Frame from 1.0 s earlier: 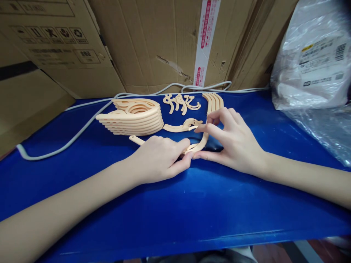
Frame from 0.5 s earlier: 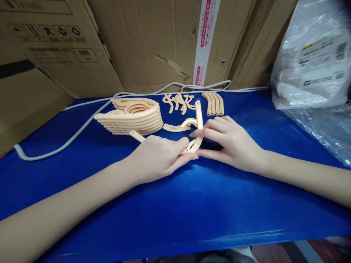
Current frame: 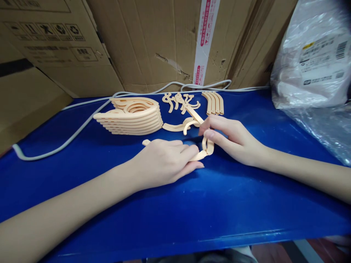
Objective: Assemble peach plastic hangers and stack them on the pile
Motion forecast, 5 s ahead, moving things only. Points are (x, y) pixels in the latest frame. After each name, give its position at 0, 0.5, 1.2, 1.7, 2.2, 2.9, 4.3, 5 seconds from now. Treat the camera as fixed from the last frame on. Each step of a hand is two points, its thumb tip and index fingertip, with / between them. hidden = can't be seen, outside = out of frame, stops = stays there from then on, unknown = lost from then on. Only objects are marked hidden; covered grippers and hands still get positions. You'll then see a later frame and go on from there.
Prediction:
peach folding hanger body: (206, 146) (210, 146) (210, 147) (208, 146) (208, 146) (206, 140) (221, 118) (214, 128)
peach hooked hanger extension arm: (180, 126) (180, 126) (180, 126) (180, 126) (180, 126) (180, 126) (185, 136) (178, 146)
left hand: (203, 164)/(186, 161) (199, 165)/(191, 161) (199, 165)/(190, 156) (190, 158)/(193, 157) (194, 158)/(195, 156) (190, 155)/(185, 153) (186, 145)/(180, 145) (184, 149)/(192, 141)
right hand: (205, 134)/(202, 140) (214, 139)/(203, 135) (205, 138)/(200, 135) (205, 135)/(197, 134) (204, 135)/(197, 135) (199, 159)/(203, 157) (202, 139)/(199, 135) (200, 151)/(194, 147)

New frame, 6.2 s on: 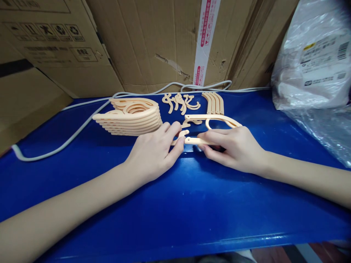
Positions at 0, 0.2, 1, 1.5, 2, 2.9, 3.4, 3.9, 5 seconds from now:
peach folding hanger body: (215, 126) (215, 126) (215, 126) (215, 125) (216, 124) (212, 128) (210, 132) stops
peach hooked hanger extension arm: (182, 135) (182, 134) (184, 139) (183, 140) (181, 142) (182, 146) (180, 148) (178, 150) hidden
left hand: (183, 137)/(179, 138) (183, 137)/(180, 138) (181, 144)/(179, 147) (178, 145)/(177, 149) (188, 150)/(174, 147) (187, 151)/(166, 148) (189, 152)/(169, 149) (189, 152)/(169, 152) (192, 156)/(177, 150)
right hand: (203, 147)/(199, 146) (203, 146)/(198, 145) (202, 147)/(197, 146) (200, 147)/(194, 144) (200, 150)/(192, 143) (200, 151)/(192, 146) (200, 153)/(191, 149) stops

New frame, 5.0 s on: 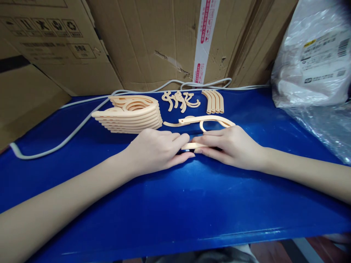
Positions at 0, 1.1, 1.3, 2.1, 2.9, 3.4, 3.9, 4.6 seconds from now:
peach folding hanger body: (210, 128) (212, 134) (212, 134) (213, 138) (214, 141) (212, 140) (211, 137) (207, 133)
peach hooked hanger extension arm: hidden (125, 145) (130, 138) (191, 129) (197, 144) (201, 148) (199, 148) (188, 143)
left hand: (193, 153)/(177, 147) (178, 140)/(172, 146) (183, 143)/(176, 146) (190, 156)/(194, 155) (190, 155)/(201, 150) (189, 155)/(202, 155) (197, 171)/(199, 158) (186, 151)/(202, 149)
right hand: (200, 149)/(190, 145) (214, 109)/(218, 131) (210, 113)/(207, 130) (207, 118)/(203, 124) (208, 119)/(201, 122) (208, 124)/(201, 121) (206, 126)/(200, 122) (205, 131)/(199, 127)

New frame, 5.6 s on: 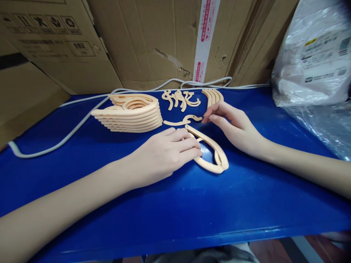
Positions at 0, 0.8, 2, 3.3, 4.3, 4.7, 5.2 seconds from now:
peach folding hanger body: (207, 152) (189, 156) (180, 140) (178, 140) (185, 138) (184, 128) (187, 130)
peach hooked hanger extension arm: (211, 147) (187, 141) (185, 131) (183, 130) hidden hidden hidden
peach hooked hanger extension arm: (183, 122) (186, 123) (198, 117) (221, 145) (216, 118) (203, 120) (208, 127)
left hand: (187, 150)/(200, 154) (188, 145)/(187, 144) (176, 133)/(175, 137) (171, 131)/(174, 134) (193, 146)/(184, 148) (190, 136)/(183, 141) (191, 137)/(185, 142)
right hand: (211, 119)/(205, 119) (202, 126)/(202, 125) (210, 113)/(209, 105) (208, 120)/(212, 135) (208, 123)/(210, 121) (206, 123)/(205, 130) (202, 134)/(204, 137)

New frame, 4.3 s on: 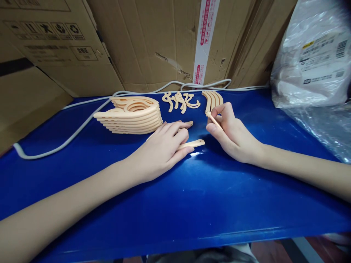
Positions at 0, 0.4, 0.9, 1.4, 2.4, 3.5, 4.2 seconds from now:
peach folding hanger body: (185, 140) (184, 130) (186, 132) (188, 132) (190, 136) (191, 139) (190, 140)
peach hooked hanger extension arm: (214, 121) (203, 122) (207, 130) (205, 131) (206, 139) (206, 142) (206, 143)
left hand: (193, 148)/(184, 150) (190, 138)/(183, 143) (191, 139)/(185, 144) (192, 142)/(194, 139) (191, 145)/(193, 140) (192, 147)/(196, 142) (191, 148)/(195, 144)
right hand: (206, 125)/(209, 123) (205, 125)/(205, 132) (201, 136)/(204, 139) (203, 138)/(203, 135) (202, 144)/(203, 131) (204, 147)/(203, 132) (203, 147)/(203, 134)

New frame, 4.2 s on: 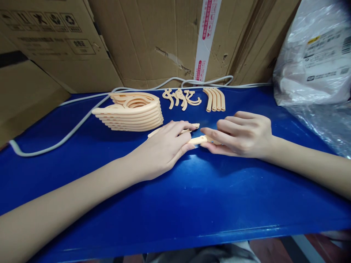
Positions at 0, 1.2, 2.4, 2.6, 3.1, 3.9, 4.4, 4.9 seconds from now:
peach folding hanger body: (192, 137) (193, 135) (190, 145) (189, 143) (186, 146) (183, 148) (186, 146) (190, 149)
peach hooked hanger extension arm: hidden hidden (189, 128) (188, 128) hidden hidden hidden (187, 135)
peach hooked hanger extension arm: (208, 140) (208, 139) (219, 152) (216, 144) (215, 134) (200, 156) (199, 151) (198, 152)
left hand: (193, 144)/(197, 141) (194, 144)/(195, 142) (187, 142)/(192, 146) (180, 144)/(189, 146) (183, 142)/(191, 141) (187, 139)/(190, 127) (191, 145)/(195, 135) (187, 138)/(200, 132)
right hand: (206, 144)/(205, 131) (204, 147)/(209, 139) (219, 158)/(219, 149) (221, 148)/(215, 144) (228, 152)/(215, 148) (217, 174)/(213, 166) (215, 158)/(206, 157) (220, 145)/(203, 146)

